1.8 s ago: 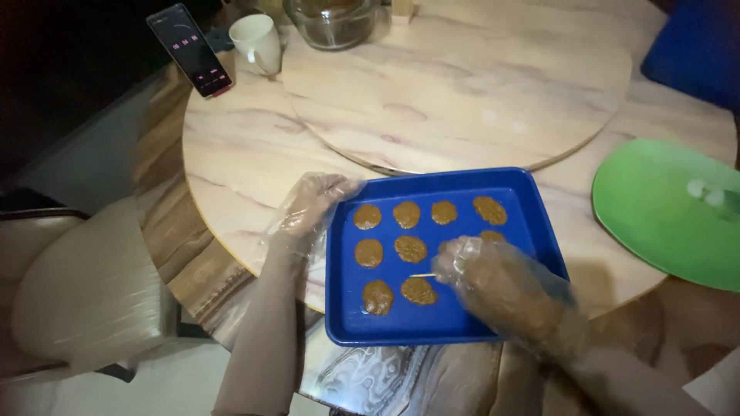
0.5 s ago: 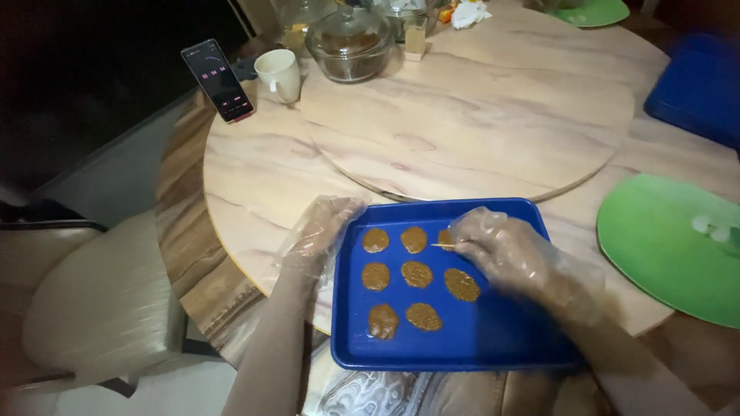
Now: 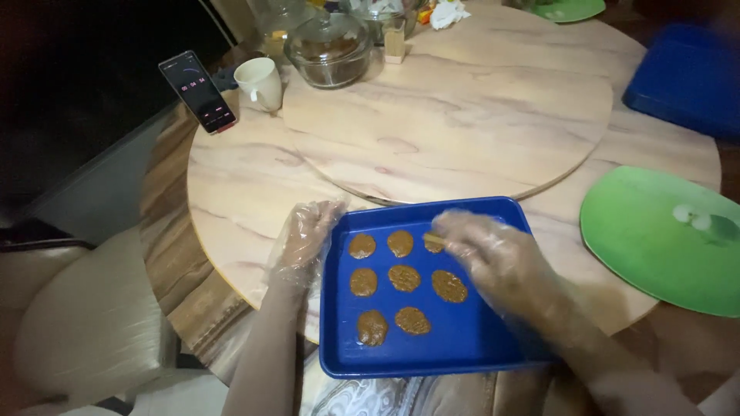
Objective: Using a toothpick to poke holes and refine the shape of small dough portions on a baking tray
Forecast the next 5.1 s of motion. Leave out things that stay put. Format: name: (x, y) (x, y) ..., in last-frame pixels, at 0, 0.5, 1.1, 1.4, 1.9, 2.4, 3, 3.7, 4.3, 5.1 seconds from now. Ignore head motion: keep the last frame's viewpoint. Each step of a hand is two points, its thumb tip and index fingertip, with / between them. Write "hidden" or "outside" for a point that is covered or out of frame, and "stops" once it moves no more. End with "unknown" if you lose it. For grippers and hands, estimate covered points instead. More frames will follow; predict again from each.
wooden toothpick: (436, 239) (433, 248) (429, 257) (421, 298) (410, 305) (410, 309) (423, 324) (424, 325) (416, 320) (427, 321)
right hand: (446, 241)/(446, 246) (510, 184)/(520, 192) (437, 256)/(446, 261) (430, 297)/(440, 296) (427, 296)/(438, 302) (424, 296)/(432, 303) (437, 303)/(442, 307) (423, 307)/(433, 309) (426, 333)/(439, 327) (432, 311)/(454, 297)

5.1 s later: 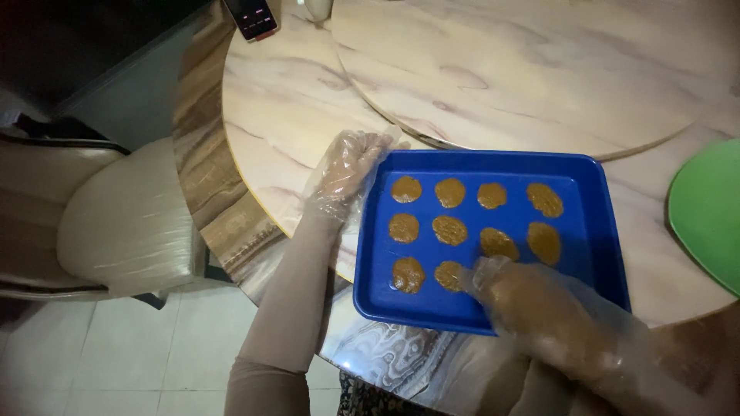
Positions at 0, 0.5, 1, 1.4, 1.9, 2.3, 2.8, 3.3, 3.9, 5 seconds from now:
wooden toothpick: (460, 278) (520, 245) (606, 196) (709, 137) (683, 156) (695, 143) (538, 171) (488, 242) (490, 270) (487, 263)
left hand: (391, 145)/(393, 158) (389, 147)/(392, 161) (391, 140)/(390, 162) (372, 180)/(382, 143) (399, 134)/(376, 166) (403, 133)/(383, 171) (393, 141)/(391, 155) (410, 137)/(400, 149) (390, 139)/(391, 155) (398, 133)/(394, 148)
right hand: (469, 271)/(493, 259) (458, 282)/(522, 278) (659, 149)/(655, 120) (697, 146)/(688, 140) (712, 136)/(683, 156) (661, 154)/(662, 167) (541, 197)/(530, 195) (492, 248)/(491, 254) (500, 274)/(500, 278) (499, 268)/(500, 275)

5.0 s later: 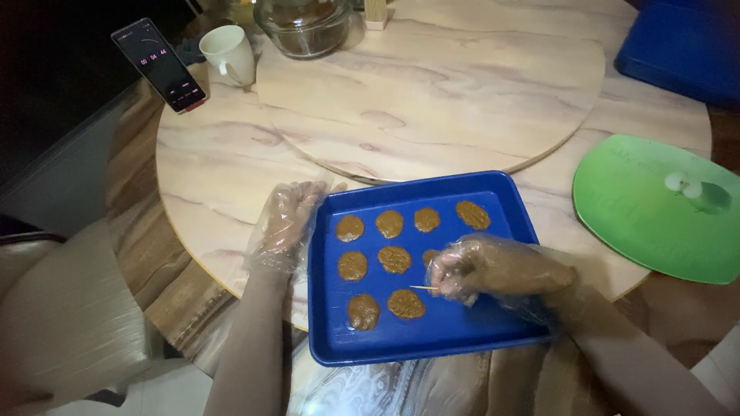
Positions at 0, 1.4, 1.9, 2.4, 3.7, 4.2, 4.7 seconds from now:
wooden toothpick: (424, 288) (424, 283) (425, 284) hidden hidden (406, 232) (406, 242)
left hand: (325, 181)/(327, 194) (326, 183)/(331, 198) (335, 179)/(338, 201) (321, 184)/(322, 211) (317, 185)/(317, 203) (320, 189)/(324, 204) (321, 192)/(326, 202)
right hand: (435, 290)/(438, 297) (437, 287)/(438, 289) (437, 289)/(438, 289) (570, 166)/(586, 159) (515, 206)/(515, 192) (412, 236)/(399, 237) (414, 252)/(420, 249)

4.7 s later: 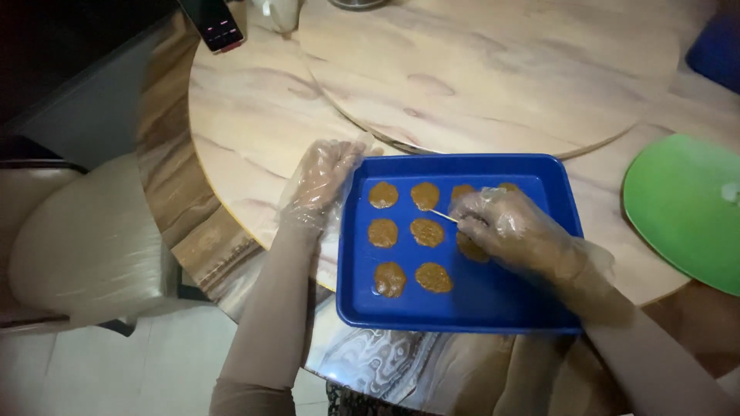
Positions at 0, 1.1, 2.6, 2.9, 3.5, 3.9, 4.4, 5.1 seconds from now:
wooden toothpick: (445, 216) (426, 248) (425, 226) (426, 226) (431, 237) (435, 241) (437, 246) hidden
right hand: (453, 227)/(458, 226) (443, 250)/(456, 257) (441, 245)/(454, 240) (433, 243)/(448, 235) (435, 250)/(458, 251) (451, 243)/(461, 246) (451, 250)/(456, 253) (576, 143)/(595, 101)

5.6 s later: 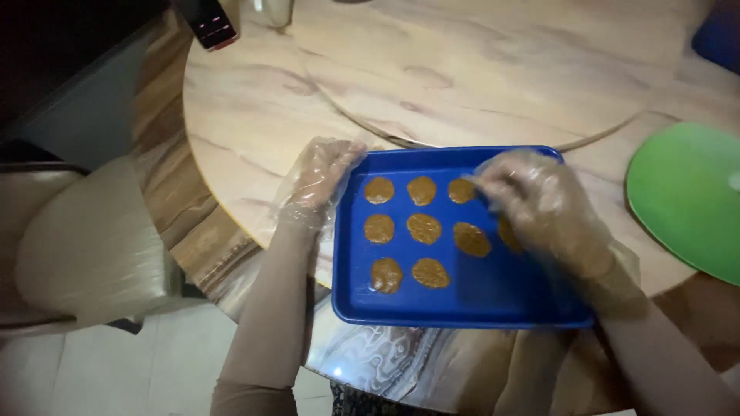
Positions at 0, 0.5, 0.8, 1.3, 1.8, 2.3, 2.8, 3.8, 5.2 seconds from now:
wooden toothpick: hidden (443, 232) (440, 227) (440, 223) (440, 219) (440, 214) (435, 213) (429, 221) hidden
left hand: (365, 143)/(348, 162) (363, 150)/(365, 158) (365, 150)/(366, 160) (367, 148)/(365, 161) (374, 145)/(350, 166) (369, 148)/(368, 161) (372, 141)/(359, 157) (373, 144)/(368, 149) (370, 146)/(367, 156)
right hand: (482, 184)/(477, 187) (467, 223)/(460, 234) (459, 226)/(450, 227) (507, 170)/(500, 151) (529, 119)/(531, 112) (456, 211)/(451, 208) (450, 203)/(446, 200) (436, 206)/(432, 201) (479, 234)/(477, 236)

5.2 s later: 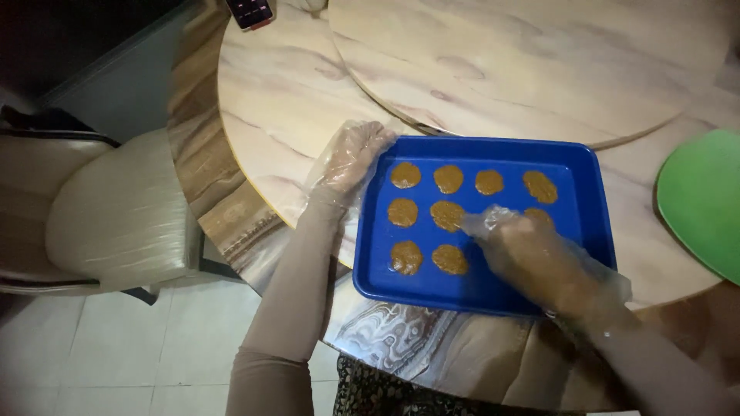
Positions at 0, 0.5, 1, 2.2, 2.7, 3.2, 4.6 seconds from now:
wooden toothpick: hidden hidden hidden hidden hidden (466, 205) (461, 230)
right hand: (498, 228)/(495, 230) (494, 218)/(491, 218) (496, 207)/(492, 206) (556, 166)/(555, 159) (669, 112)/(670, 94) (482, 212)/(472, 200) (494, 230)/(494, 228)

